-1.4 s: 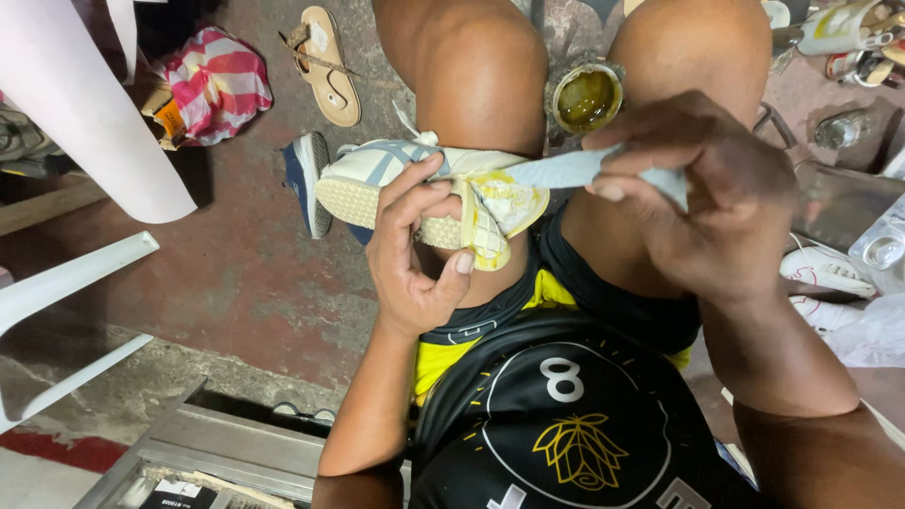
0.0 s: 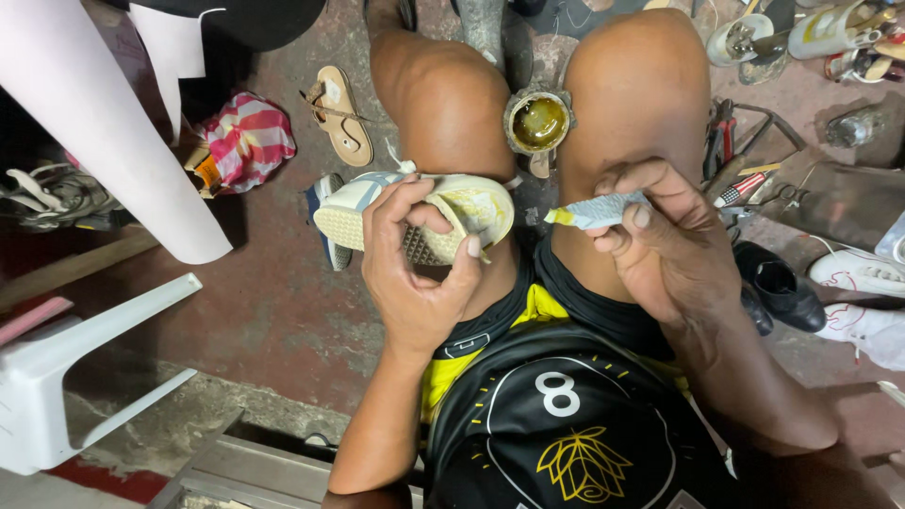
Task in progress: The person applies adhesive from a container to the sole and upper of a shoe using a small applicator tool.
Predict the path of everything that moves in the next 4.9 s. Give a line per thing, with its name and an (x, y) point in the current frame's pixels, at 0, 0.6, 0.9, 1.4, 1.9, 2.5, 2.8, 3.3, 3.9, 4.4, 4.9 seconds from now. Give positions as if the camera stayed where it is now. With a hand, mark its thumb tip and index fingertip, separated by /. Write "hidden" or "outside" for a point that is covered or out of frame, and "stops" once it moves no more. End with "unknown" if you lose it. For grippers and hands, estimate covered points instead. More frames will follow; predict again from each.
flat pale blue glue applicator: (600, 212) (664, 189) (643, 207) (584, 201) (529, 213) (505, 211) (509, 213) (541, 223) (602, 155) (607, 121) (572, 200)
left hand: (472, 237)/(426, 186) (512, 273)/(422, 183) (496, 263)/(410, 178) (512, 269)/(422, 177) (504, 282)/(404, 189) (516, 284)/(415, 192) (525, 283)/(418, 194) (522, 274)/(411, 190) (517, 270)/(412, 190) (518, 282)/(409, 190) (521, 287)/(412, 198)
right hand: (634, 210)/(624, 190) (681, 193)/(668, 176) (667, 215)/(653, 194) (591, 218)/(594, 182) (559, 222)/(537, 198) (541, 216)/(512, 198) (549, 221)/(521, 203) (573, 227)/(557, 208) (612, 182)/(614, 147) (605, 156)/(593, 103) (581, 217)/(584, 175)

